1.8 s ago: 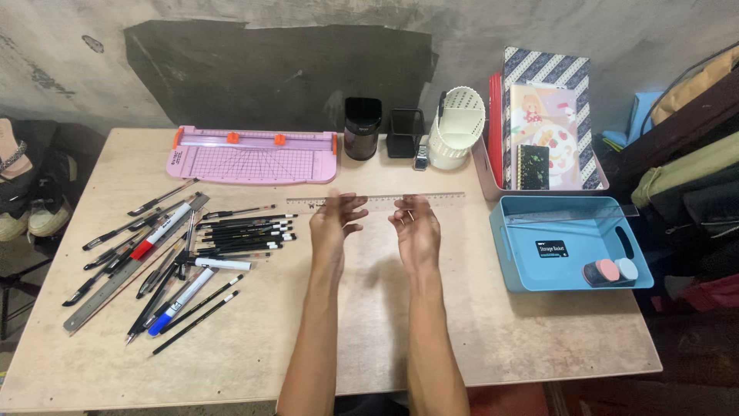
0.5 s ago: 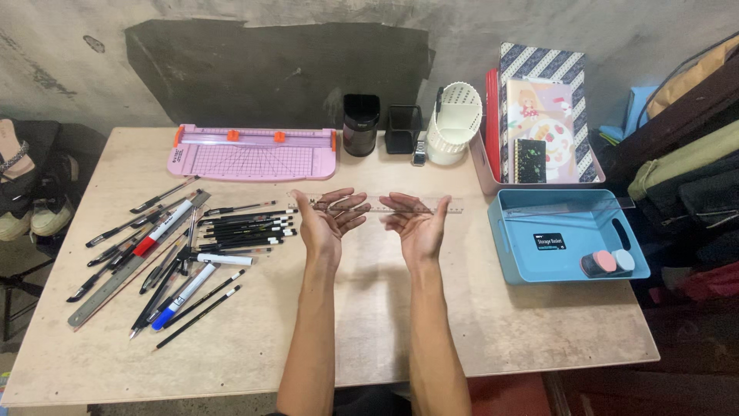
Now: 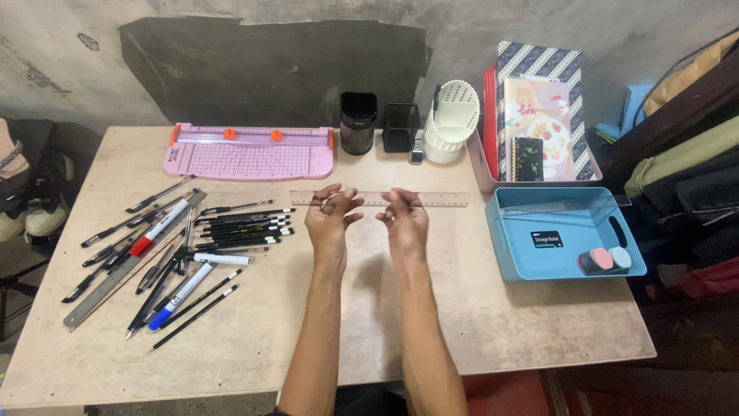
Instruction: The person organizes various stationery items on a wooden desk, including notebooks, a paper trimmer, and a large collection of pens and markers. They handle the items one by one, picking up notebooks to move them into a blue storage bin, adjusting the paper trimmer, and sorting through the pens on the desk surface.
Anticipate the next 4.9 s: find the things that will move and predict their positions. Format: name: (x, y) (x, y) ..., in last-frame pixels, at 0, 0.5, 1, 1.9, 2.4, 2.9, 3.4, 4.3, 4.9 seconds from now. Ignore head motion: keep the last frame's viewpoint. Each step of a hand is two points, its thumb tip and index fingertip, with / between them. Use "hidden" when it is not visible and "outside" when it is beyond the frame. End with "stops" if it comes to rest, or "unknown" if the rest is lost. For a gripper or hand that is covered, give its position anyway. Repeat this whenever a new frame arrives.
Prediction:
clear plastic ruler: (379, 199) (375, 198) (371, 204) (370, 202) (368, 201) (364, 206) (368, 204) (456, 156) (603, 190)
left hand: (348, 192)/(340, 185) (321, 190)/(330, 185) (353, 196)/(346, 190) (359, 195)/(354, 188) (296, 194)/(343, 194) (338, 194)/(345, 191) (307, 189)/(304, 181) (362, 165)/(378, 183) (502, 193)/(497, 190)
right hand: (396, 195)/(392, 192) (424, 195)/(396, 196) (388, 200)/(388, 198) (384, 197)/(377, 193) (441, 197)/(398, 200) (395, 199)/(388, 199) (435, 196)/(417, 188) (442, 161)/(436, 153) (577, 198)/(584, 193)

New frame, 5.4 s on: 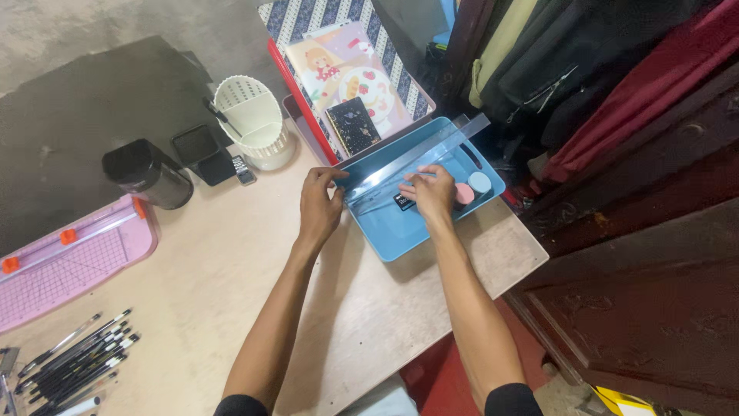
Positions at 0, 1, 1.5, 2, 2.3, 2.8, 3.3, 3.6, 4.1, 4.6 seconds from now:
left hand: (341, 189)/(344, 176) (370, 192)/(370, 183) (371, 191)/(375, 171) (370, 194)/(373, 178) (369, 197)/(369, 197) (370, 192)/(370, 179) (265, 200)/(258, 195) (113, 273)/(105, 267) outside outside
right hand: (411, 177)/(419, 169) (404, 176)/(410, 171) (406, 176)/(413, 170) (404, 175)/(412, 169) (405, 176)/(411, 170) (412, 170)/(429, 169) (314, 167)/(320, 155) (173, 235)/(168, 226) (32, 384)/(18, 378) (28, 388)/(44, 371)

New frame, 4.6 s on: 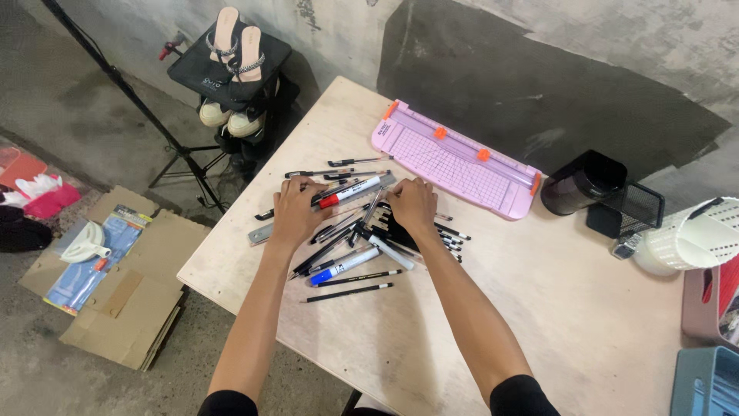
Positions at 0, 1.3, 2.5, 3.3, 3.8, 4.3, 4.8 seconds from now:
clear plastic ruler: (327, 218) (333, 214) (330, 215) (330, 215) (370, 206) (442, 217) (543, 241)
left hand: (335, 213)/(326, 189) (329, 208)/(326, 189) (330, 208)/(326, 190) (327, 209)/(324, 191) (332, 210)/(324, 194) (345, 212)/(330, 185) (455, 222)/(448, 199)
right hand: (386, 196)/(395, 195) (383, 197)/(399, 196) (398, 200)/(390, 188) (401, 198)/(394, 194) (440, 205)/(432, 193) (499, 215)/(500, 210) (593, 267)/(587, 271)

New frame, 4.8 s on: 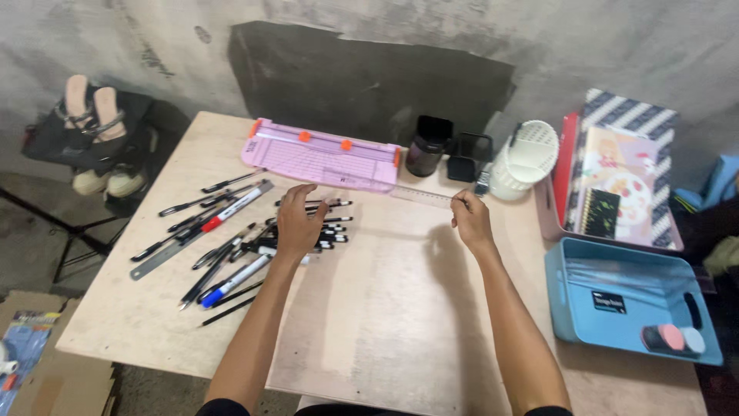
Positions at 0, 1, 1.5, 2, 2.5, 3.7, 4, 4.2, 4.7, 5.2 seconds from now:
clear plastic ruler: (390, 191) (445, 204) (421, 211) (415, 216) (422, 216) (412, 221) stops
left hand: (326, 202)/(314, 186) (416, 197)/(413, 196) (374, 197)/(402, 206) (333, 200)/(395, 212) (405, 211)/(402, 210) (372, 202)/(393, 208) (333, 202)/(397, 213) (362, 198)/(393, 207) (369, 200)/(392, 205) (382, 206)/(379, 197)
right hand: (454, 202)/(452, 206) (461, 207)/(453, 202) (465, 213)/(451, 214) (507, 225)/(461, 218) (426, 213)/(422, 213) (456, 217)/(433, 215) (506, 232)/(449, 220) (485, 225)/(445, 216) (458, 217)/(441, 216) (477, 223)/(469, 224)

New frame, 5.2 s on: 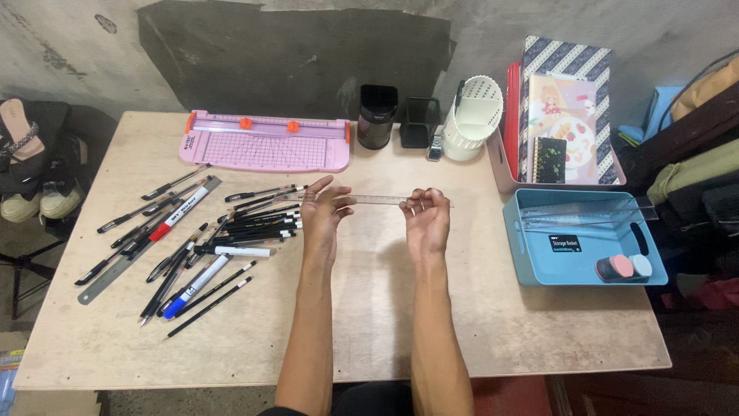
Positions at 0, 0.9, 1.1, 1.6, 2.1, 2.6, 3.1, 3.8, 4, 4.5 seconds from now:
clear plastic ruler: (369, 199) (362, 187) (362, 185) (383, 185) (410, 190) (401, 181) (557, 168) (612, 214) (603, 211) (595, 216)
left hand: (335, 187)/(332, 178) (284, 184)/(349, 181) (308, 177)/(347, 175) (318, 178)/(360, 178) (323, 176)/(341, 178) (318, 170)/(334, 173) (448, 169)/(452, 174) (541, 195)/(543, 187) (541, 197)/(546, 190) (540, 223)/(549, 205)
right hand: (433, 190)/(427, 193) (450, 185)/(420, 185) (441, 184)/(419, 182) (422, 182)/(397, 184) (455, 184)/(424, 183) (443, 180)/(433, 177) (528, 172)/(522, 163) (584, 220)/(576, 219) (570, 216)/(563, 217) (555, 224)/(554, 221)

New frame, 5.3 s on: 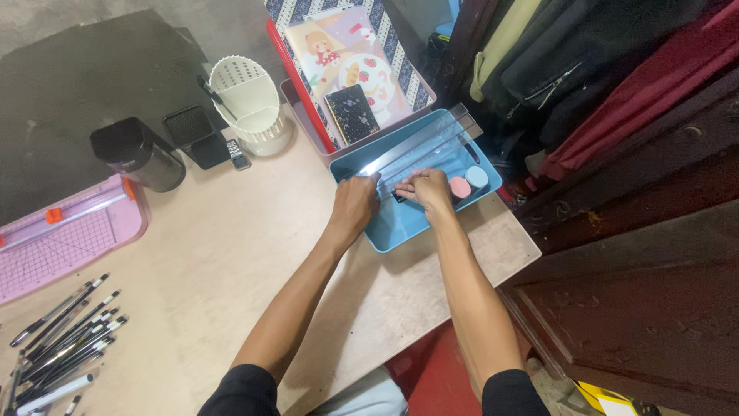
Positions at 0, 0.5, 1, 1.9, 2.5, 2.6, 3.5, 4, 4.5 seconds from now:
clear plastic ruler: (425, 161) (420, 160) (410, 186) hidden hidden hidden hidden hidden hidden
left hand: (373, 194)/(377, 179) (376, 194)/(374, 172) (273, 203)/(271, 191) outside outside outside outside outside outside
right hand: (412, 179)/(411, 173) (412, 171)/(409, 178) (321, 162)/(327, 158) outside (15, 367)/outside (13, 366)/outside (46, 345)/(32, 341) (50, 345)/(49, 344) (50, 353)/(46, 349)

